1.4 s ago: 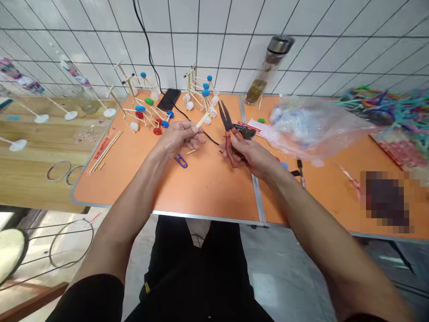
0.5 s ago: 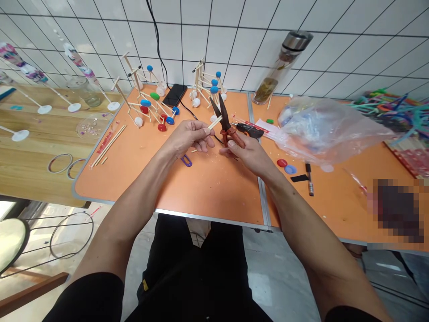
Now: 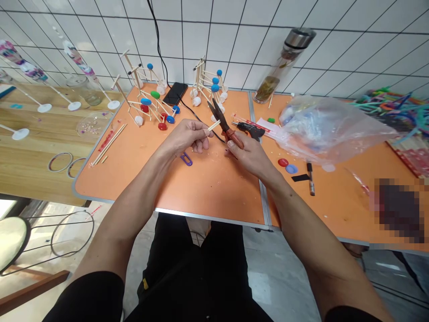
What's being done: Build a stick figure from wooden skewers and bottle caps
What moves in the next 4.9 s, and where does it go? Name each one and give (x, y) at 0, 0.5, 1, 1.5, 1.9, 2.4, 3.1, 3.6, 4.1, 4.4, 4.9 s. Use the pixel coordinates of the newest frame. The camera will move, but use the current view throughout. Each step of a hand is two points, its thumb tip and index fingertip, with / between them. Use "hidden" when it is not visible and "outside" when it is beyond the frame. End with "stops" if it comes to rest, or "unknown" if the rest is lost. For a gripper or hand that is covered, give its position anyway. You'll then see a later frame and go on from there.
red-handled long-nose pliers: (227, 130) (227, 132) (226, 134) (225, 135) (226, 136) (225, 140) (233, 136) (250, 121) (248, 122) (261, 121) (266, 119)
short wooden stick: (213, 125) (214, 128) (215, 128) (214, 130) (214, 132) (213, 135) (214, 131) (224, 144) (222, 148) (228, 140) (231, 136)
short wooden stick: (214, 127) (215, 130) (215, 130) (214, 134) (215, 133) (213, 137) (214, 132) (225, 145) (222, 150) (229, 142) (231, 139)
left hand: (213, 134)/(212, 138) (213, 138)/(212, 141) (213, 138)/(212, 141) (216, 136)/(214, 139) (216, 139)/(213, 141) (211, 144)/(213, 142) (215, 140)/(212, 140) (224, 152)/(222, 153) (224, 152)/(226, 152) (225, 141)/(227, 145) (227, 142)/(226, 140)

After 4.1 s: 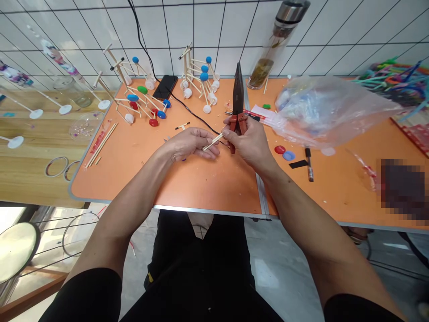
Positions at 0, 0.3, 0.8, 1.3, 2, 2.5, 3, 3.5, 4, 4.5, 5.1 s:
red-handled long-nose pliers: (238, 110) (252, 108) (257, 105) (254, 105) (231, 121) (224, 126) (221, 125) (217, 128) (215, 128) (216, 128) (218, 130)
short wooden stick: (214, 140) (220, 131) (221, 126) (222, 129) (212, 119) (211, 120) (210, 124) (206, 126) stops
short wooden stick: (214, 142) (220, 133) (221, 129) (223, 131) (213, 121) (212, 122) (210, 126) (206, 127) stops
left hand: (216, 144)/(218, 144) (216, 133)/(218, 136) (216, 133)/(217, 131) (221, 134)/(216, 136) (212, 130)/(210, 132) (211, 131)/(210, 132) (208, 135)/(209, 137) (204, 136)/(204, 139) stops
right hand: (219, 132)/(226, 123) (228, 124)/(236, 116) (230, 119)/(238, 112) (228, 123)/(236, 115) (222, 130)/(224, 132) (222, 140)/(221, 142) (224, 140)/(219, 137) (221, 141)/(216, 139) (216, 140)/(215, 143) stops

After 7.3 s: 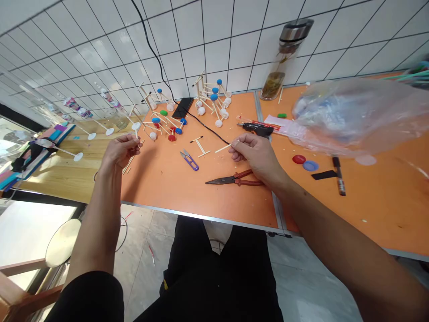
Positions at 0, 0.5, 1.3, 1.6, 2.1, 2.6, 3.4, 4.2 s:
short wooden stick: (136, 135) (143, 130) hidden hidden hidden hidden hidden (224, 139)
left hand: (141, 142)/(139, 142) (142, 132)/(141, 129) (139, 132)/(138, 132) (144, 138)/(144, 139) (148, 140)/(149, 140) (149, 139)/(149, 140) (146, 139)/(146, 140) (224, 142)/(222, 146)
right hand: (228, 144)/(232, 148) (227, 146)/(231, 151) (222, 146)/(229, 152) (222, 147)/(229, 153) (222, 146)/(229, 154) (221, 147)/(228, 154) (225, 149)/(232, 152) (223, 140)/(226, 142)

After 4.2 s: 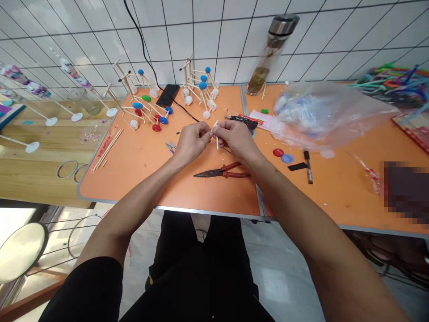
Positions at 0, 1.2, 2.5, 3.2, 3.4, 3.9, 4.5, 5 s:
short wooden stick: (213, 131) hidden (222, 132) (210, 136) (209, 136) (206, 136) stops
short wooden stick: (217, 141) (212, 151) stops
left hand: (213, 134)/(211, 139) (192, 138)/(195, 141) (217, 135)/(205, 140) (203, 125)/(199, 129) (204, 127)/(200, 129) stops
right hand: (212, 132)/(215, 134) (213, 132)/(214, 137) (207, 132)/(213, 137) (210, 135)/(209, 139) stops

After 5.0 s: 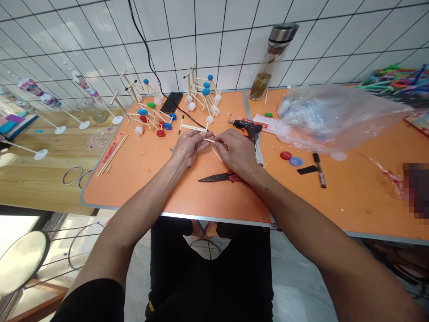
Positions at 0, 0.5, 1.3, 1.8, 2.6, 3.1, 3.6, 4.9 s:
short wooden stick: (209, 140) (210, 140) (210, 141) (224, 127) (228, 124) (227, 126) (231, 124) (211, 137)
I-shaped wooden skewer frame: (194, 128) (194, 127) (196, 126) (199, 125) (206, 129) (207, 129) (209, 129) (196, 119)
left hand: (205, 133)/(204, 133) (206, 133)/(205, 132) (209, 134)/(204, 132) (211, 136)/(206, 134) (214, 142)/(212, 137) (215, 144)/(215, 139) (214, 143)/(215, 144) (206, 130)/(204, 134)
right hand: (215, 142)/(212, 143) (215, 141)/(212, 142) (215, 143)/(212, 144) (226, 134)/(224, 133) (223, 133)/(219, 133) (222, 133)/(220, 139) (224, 132)/(224, 136) (217, 143)/(215, 146)

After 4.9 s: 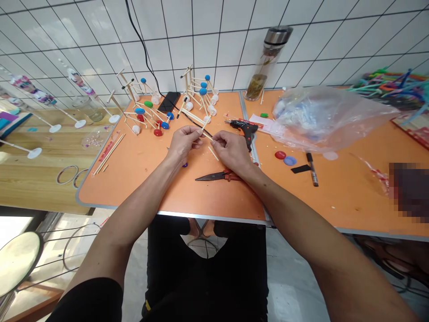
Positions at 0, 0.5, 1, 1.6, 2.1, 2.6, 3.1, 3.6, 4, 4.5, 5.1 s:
short wooden stick: (208, 137) (206, 141) (206, 149) (203, 155) (202, 148) (196, 133) (201, 140) (204, 140) (207, 142) (208, 143) (207, 146)
I-shaped wooden skewer frame: (193, 118) (195, 117) (202, 118) (208, 125) (215, 122) (223, 116) stops
left hand: (203, 130)/(201, 133) (207, 130)/(204, 134) (207, 133)/(204, 136) (209, 144)/(207, 146) (201, 147)/(207, 143) (195, 139)/(205, 129) (201, 143)/(203, 144) (211, 135)/(208, 133) (213, 138)/(213, 135) stops
right hand: (213, 143)/(211, 145) (208, 146)/(209, 149) (214, 133)/(215, 128) (212, 139)/(214, 141) (212, 138)/(217, 139) (215, 132)/(222, 135) (215, 131)/(222, 135) (215, 128)/(223, 132) (215, 128)/(223, 132) stops

